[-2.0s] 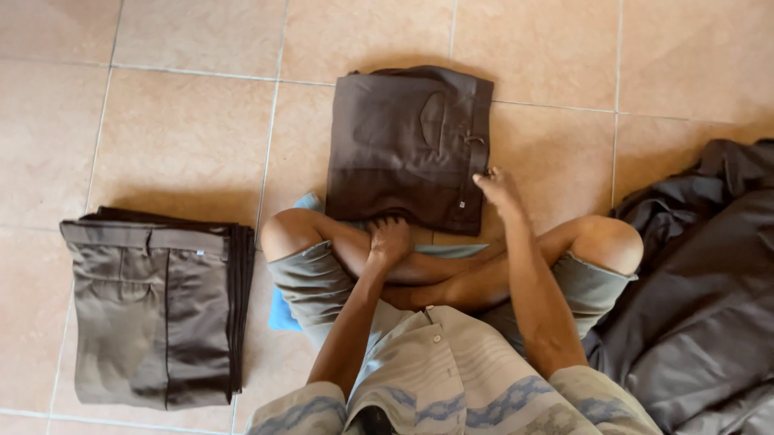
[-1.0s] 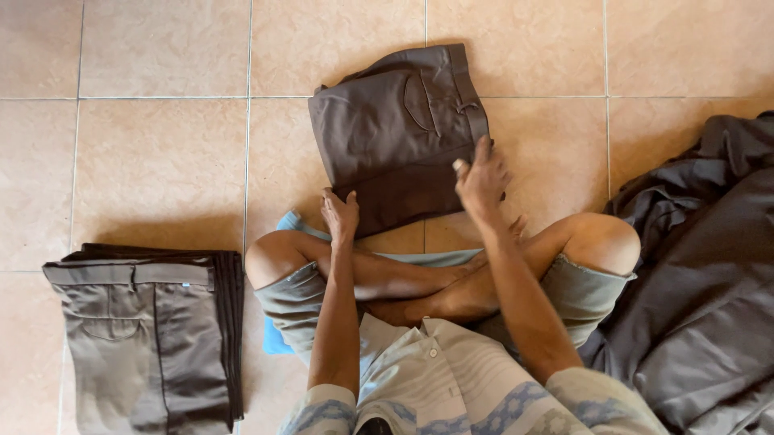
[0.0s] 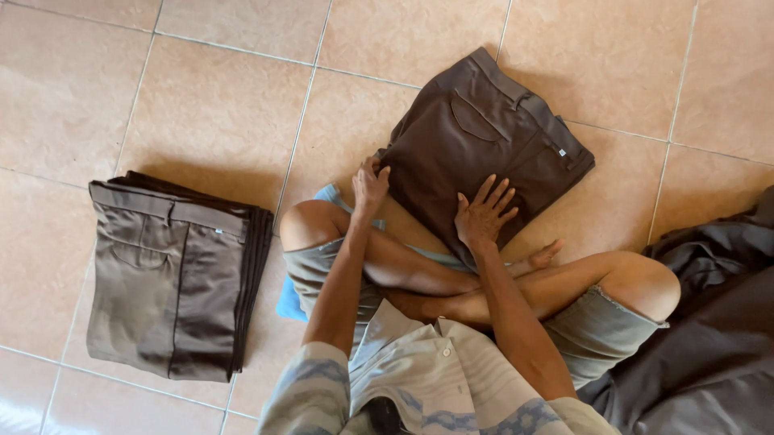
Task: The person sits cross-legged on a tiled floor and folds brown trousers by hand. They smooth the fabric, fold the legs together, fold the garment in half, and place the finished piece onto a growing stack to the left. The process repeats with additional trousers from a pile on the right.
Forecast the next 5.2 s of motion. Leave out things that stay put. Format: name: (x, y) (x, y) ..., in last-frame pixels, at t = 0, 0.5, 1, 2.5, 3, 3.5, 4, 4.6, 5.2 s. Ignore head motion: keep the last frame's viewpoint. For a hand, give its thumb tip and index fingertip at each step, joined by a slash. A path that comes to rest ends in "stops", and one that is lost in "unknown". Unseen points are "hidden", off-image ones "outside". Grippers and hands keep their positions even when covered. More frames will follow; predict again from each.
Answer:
brown trousers: (481, 153) (481, 154) (478, 154) (478, 154) (478, 154) (434, 139) (432, 135) (439, 147) (438, 148)
left hand: (387, 169)/(379, 166) (393, 169)/(383, 163) (378, 150)/(368, 150) (374, 160)/(368, 162) (429, 206)/(410, 219) (359, 154)/(344, 143) (414, 189)/(377, 151) (441, 187)/(410, 147) (459, 206)/(429, 159)
right hand: (459, 197)/(493, 178) (459, 195)/(492, 176) (459, 195)/(492, 177) (459, 195)/(492, 177) (459, 195)/(494, 176) (483, 198)/(484, 196) (508, 177)/(517, 181) (495, 175)/(512, 182) (501, 165)/(520, 169)

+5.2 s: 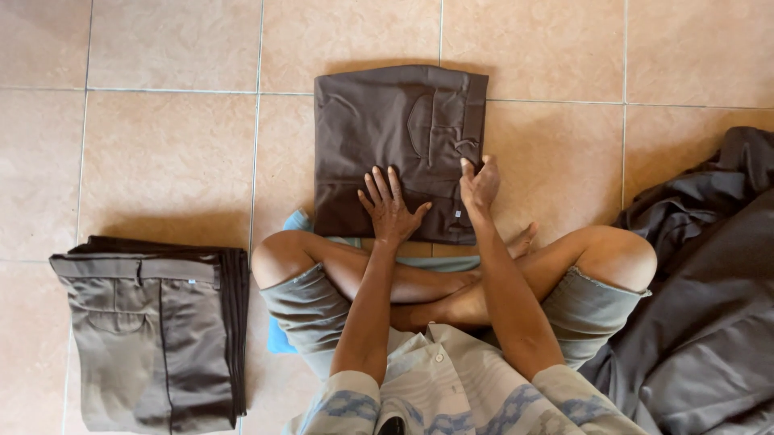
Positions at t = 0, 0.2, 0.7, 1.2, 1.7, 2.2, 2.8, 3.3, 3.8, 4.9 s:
brown trousers: (399, 153) (401, 156) (410, 156) (410, 156) (410, 156) (410, 153) (410, 150) (412, 151) (414, 152) (310, 165)
left hand: (430, 208)/(390, 169) (430, 210)/(390, 170) (412, 189)/(375, 158) (386, 178)/(347, 152) (385, 178)/(347, 151) (337, 178)/(313, 176) (346, 173)/(321, 177) (350, 175)/(328, 178) (351, 175)/(326, 174) (229, 210)/(223, 216)
right hand: (465, 159)/(485, 159) (470, 162)/(492, 160) (462, 172)/(489, 152) (436, 177)/(462, 152) (435, 178)/(462, 152) (478, 173)/(503, 169) (472, 167)/(498, 168) (473, 167)/(496, 170) (473, 168)/(499, 168) (360, 130)/(365, 126)

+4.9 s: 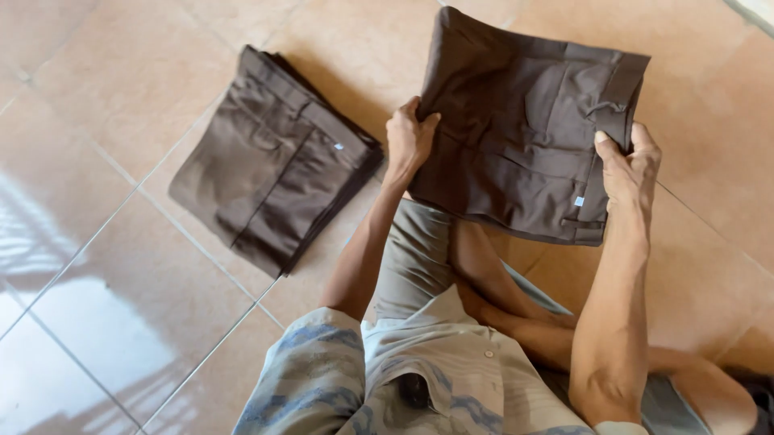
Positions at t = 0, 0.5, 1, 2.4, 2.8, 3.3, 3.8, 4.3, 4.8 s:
brown trousers: (527, 130) (278, 117) (257, 163) (280, 176) stops
left hand: (436, 116)/(423, 116) (216, 167)/(206, 165) (232, 223)/(232, 229) (320, 156)/(278, 143) (550, 172)/(530, 123) (747, 419)/outside outside outside outside
right hand: (599, 136)/(606, 136) (354, 74)/(354, 60) (320, 123)/(318, 99) (405, 122)/(429, 86) (643, 240)/(705, 234) outside outside outside outside

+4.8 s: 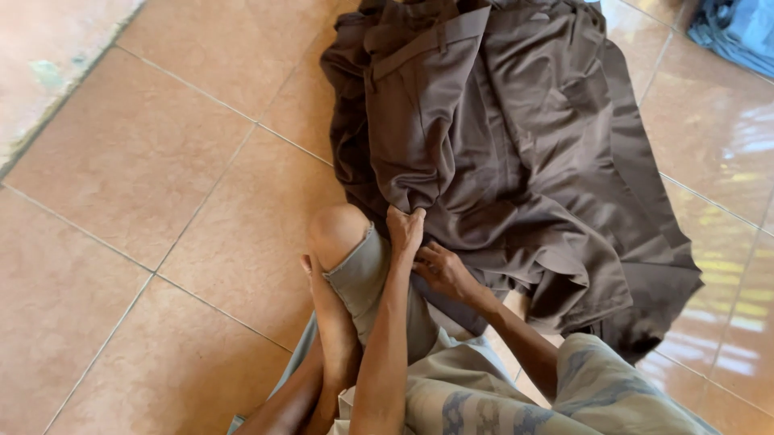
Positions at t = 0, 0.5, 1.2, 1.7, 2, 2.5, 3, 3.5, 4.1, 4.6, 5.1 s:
brown trousers: (429, 157) (388, 181) (206, 329) (182, 335) (116, 387) (208, 336) (184, 369) (182, 373) (182, 369) (194, 368) (160, 391)
left hand: (420, 211)/(410, 200) (291, 174)/(278, 163) (198, 394)/(170, 397) (189, 370)/(187, 369) (78, 365)/(47, 376) (261, 353)/(261, 335) (214, 425)/(215, 403) (222, 353)/(213, 357) (294, 334)/(259, 330) (199, 389)/(202, 385) (203, 366)/(194, 360)
right hand: (413, 262)/(414, 259) (387, 206)/(413, 162) (285, 319)/(266, 298) (220, 339)/(237, 301) outside/(151, 432) (270, 372)/(272, 367) (263, 381)/(259, 355) (259, 325)/(256, 313) (251, 296)/(266, 283) (281, 288)/(281, 266) (234, 310)/(237, 297)

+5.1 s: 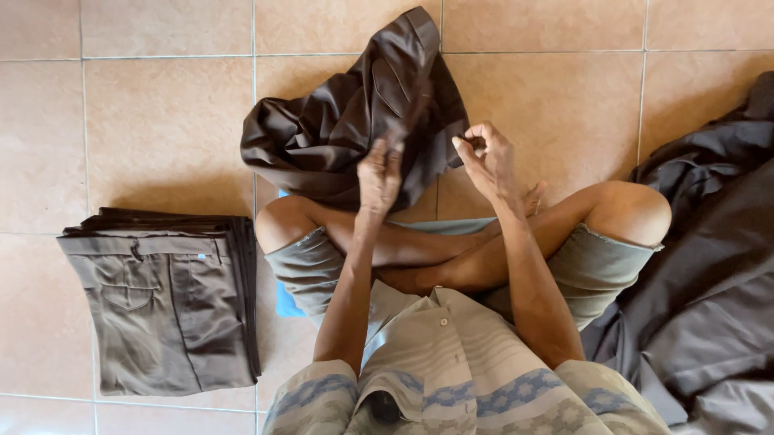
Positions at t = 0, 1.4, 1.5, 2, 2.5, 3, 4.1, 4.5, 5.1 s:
brown trousers: (357, 123) (359, 128) (361, 127) (360, 129) (355, 123) (387, 117) (420, 107) (422, 108) (412, 115)
left hand: (397, 147)/(398, 137) (407, 142)/(410, 130) (409, 141)/(411, 127) (448, 159)/(430, 134) (445, 126)/(430, 122) (367, 75)/(360, 84) (297, 151)/(291, 160) (290, 152)/(281, 160) (270, 154)/(267, 164)
right hand: (456, 143)/(468, 137) (449, 154)/(447, 149) (445, 151)/(445, 145) (445, 145)/(447, 139) (403, 196)/(396, 192) (427, 152)/(424, 146) (524, 182)/(526, 171) (493, 133)/(496, 125) (456, 215)/(463, 192)

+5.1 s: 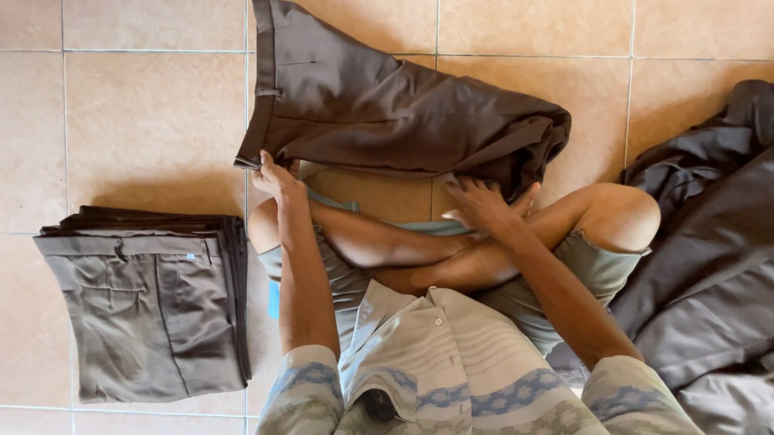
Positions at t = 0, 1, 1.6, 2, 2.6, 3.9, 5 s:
brown trousers: (405, 111) (415, 100) (424, 114) (424, 115) (419, 113) (388, 120) (417, 102)
left hand: (260, 149)/(256, 159) (262, 150)/(258, 159) (259, 149)/(259, 156) (259, 150)/(260, 158) (257, 152)/(257, 161) (315, 85)/(326, 57) (307, 185)/(310, 168)
right hand: (449, 212)/(455, 189) (463, 145)/(459, 123) (472, 166)/(470, 167) (468, 125)/(464, 97) (483, 179)/(484, 162) (491, 117)/(489, 107) (498, 167)/(495, 145)

